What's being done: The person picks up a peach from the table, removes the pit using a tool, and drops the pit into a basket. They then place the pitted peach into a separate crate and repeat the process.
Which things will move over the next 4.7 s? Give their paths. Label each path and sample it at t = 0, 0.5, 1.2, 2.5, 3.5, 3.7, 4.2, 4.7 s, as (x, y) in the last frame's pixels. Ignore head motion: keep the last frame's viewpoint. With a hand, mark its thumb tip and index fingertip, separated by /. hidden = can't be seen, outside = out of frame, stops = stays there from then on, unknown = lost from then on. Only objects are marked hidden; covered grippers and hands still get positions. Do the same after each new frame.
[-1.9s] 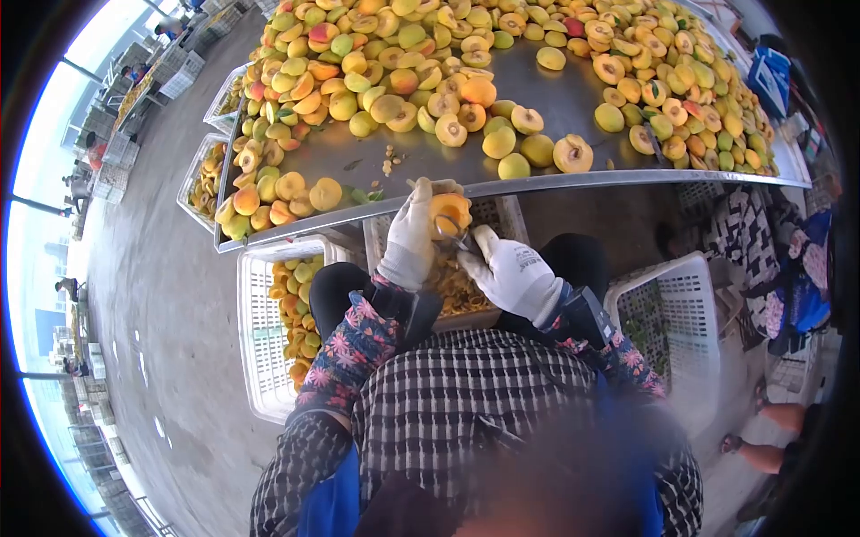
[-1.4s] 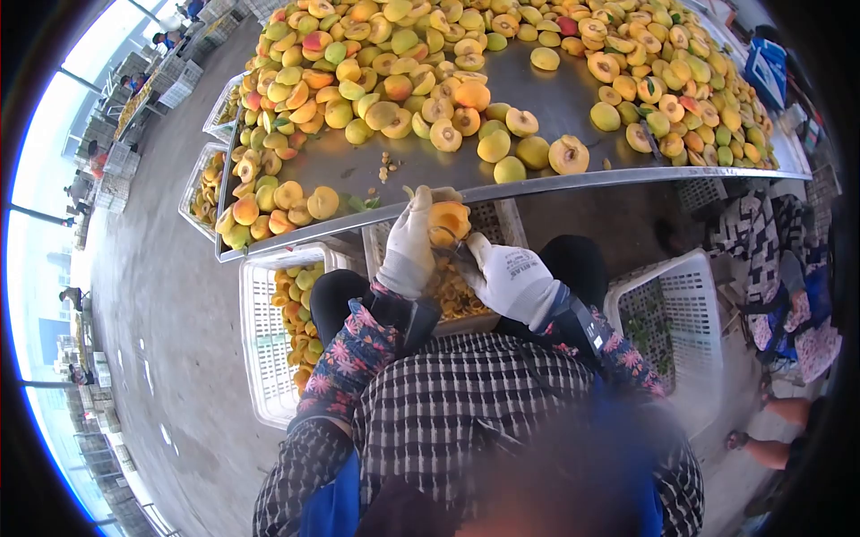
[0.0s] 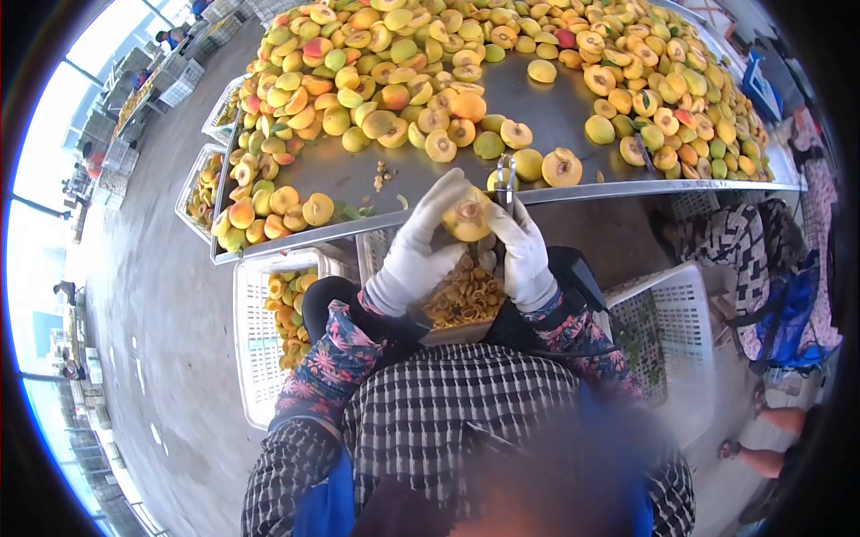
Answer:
metal pitting tool: (505, 185) (449, 223) (445, 254) (445, 293) (460, 277) (444, 218) (448, 238) (440, 256)
yellow peach half: (468, 215) (422, 223) (434, 235) (310, 216) hidden hidden hidden hidden
yellow peach half: (500, 181) (500, 181) (500, 181) (500, 181) (416, 183) (422, 198) (429, 217) (426, 245)
left hand: (469, 247)/(466, 192) (381, 193)/(415, 189) (405, 204)/(426, 209) (325, 211)/(316, 206) (390, 154)/(417, 151) (386, 170)/(419, 169) (417, 201)/(432, 198) (412, 216)/(432, 222)
right hand: (499, 199)/(484, 194) (453, 249)/(458, 229) (444, 275)/(456, 259) (456, 312)/(459, 303) (460, 291)/(460, 271) (449, 248)/(456, 229) (448, 268)/(455, 260) (437, 278)/(439, 259)

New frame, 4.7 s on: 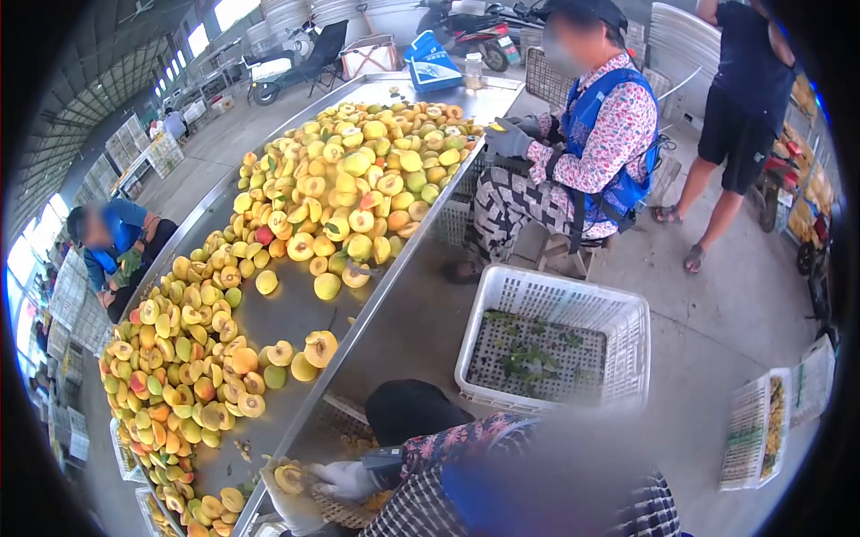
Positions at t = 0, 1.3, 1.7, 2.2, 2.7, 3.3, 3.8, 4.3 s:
yellow peach half: (289, 477) (286, 480) (290, 483) (296, 483) (290, 474) (292, 473) (295, 467) (258, 487)
left hand: (260, 470)/(275, 463) (250, 478)/(268, 465) (253, 480)/(269, 467) (259, 472)/(280, 468) (256, 472)/(271, 454) (258, 453)/(285, 458) (261, 449)/(284, 453) (238, 482)/(243, 476)
right hand: (318, 488)/(311, 475) (316, 490)/(312, 477) (318, 493)/(315, 480) (320, 494)/(321, 481) (329, 486)/(325, 474) (310, 490)/(312, 491) (308, 480)/(313, 487) (349, 493)/(339, 492)

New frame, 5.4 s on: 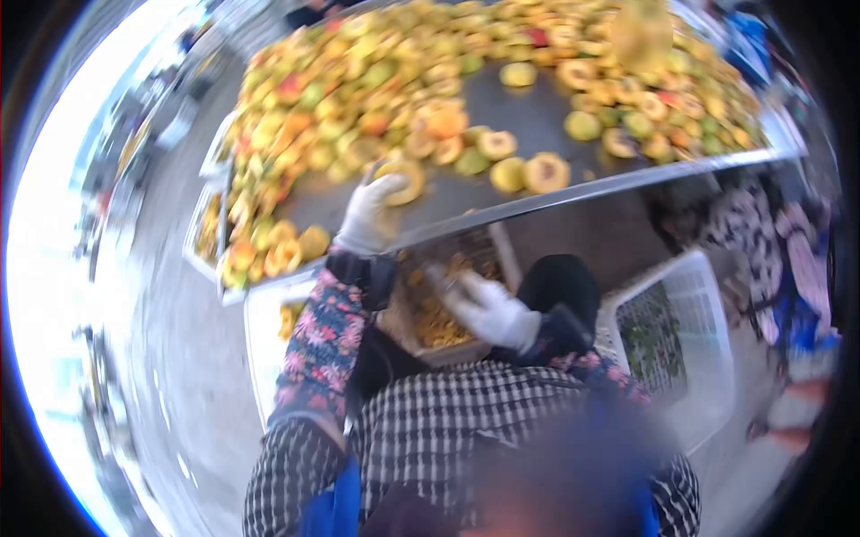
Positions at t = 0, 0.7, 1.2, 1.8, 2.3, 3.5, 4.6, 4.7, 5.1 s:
metal pitting tool: (442, 281) (405, 259) (410, 265) (413, 279) (400, 278) (444, 306) (398, 254) (404, 265) (412, 253)
yellow peach half: (400, 180) (383, 253) (388, 258) (393, 262) (390, 269) hidden hidden hidden hidden
yellow peach half: (396, 164) (396, 164) (396, 164) (396, 164) (396, 164) (399, 163) (391, 244) stops
left hand: (400, 176)/(401, 158) (352, 227)/(384, 223) (367, 232)/(391, 234) (365, 227)/(400, 239) (364, 224)/(397, 243) (399, 161)/(382, 145) (353, 226)/(397, 216) stops
right hand: (449, 300)/(447, 291) (419, 285)/(422, 260) (414, 290)/(421, 267) (414, 295)/(419, 284) (406, 293)/(406, 315) (454, 319)/(450, 287) (399, 271)/(394, 243) (404, 291)/(407, 260) (413, 278)/(423, 242)

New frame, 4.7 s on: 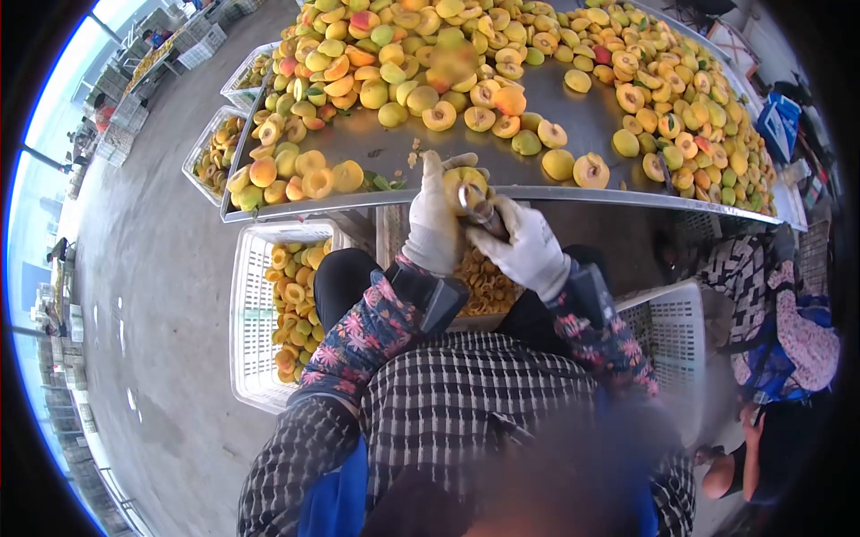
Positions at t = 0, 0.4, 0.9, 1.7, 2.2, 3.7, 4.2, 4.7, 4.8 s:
metal pitting tool: (478, 208) (486, 201) (490, 211) (491, 223) (484, 226) (476, 268) (501, 192) (467, 191) (464, 197)
yellow peach half: (464, 187) (476, 184) (477, 188) (478, 201) (484, 210) hidden hidden hidden hidden
yellow peach half: (480, 118) (480, 118) (480, 118) (480, 118) (480, 118) (489, 117) (445, 139) (456, 173) (457, 182)
left hand: (427, 156)/(469, 161) (438, 156)/(480, 159) (452, 155)/(487, 169) (457, 157)/(493, 186) (458, 159)/(493, 195) (492, 124)/(479, 105) (414, 112)/(440, 112) (413, 145)/(460, 151) (417, 151)/(461, 160)
right hand: (474, 233)/(481, 205) (483, 224)/(497, 193) (484, 233)/(490, 214) (488, 238)/(495, 225) (488, 239)/(476, 262) (485, 286)/(481, 257) (501, 225)/(504, 196) (469, 224)/(479, 201) (471, 234)/(480, 210)

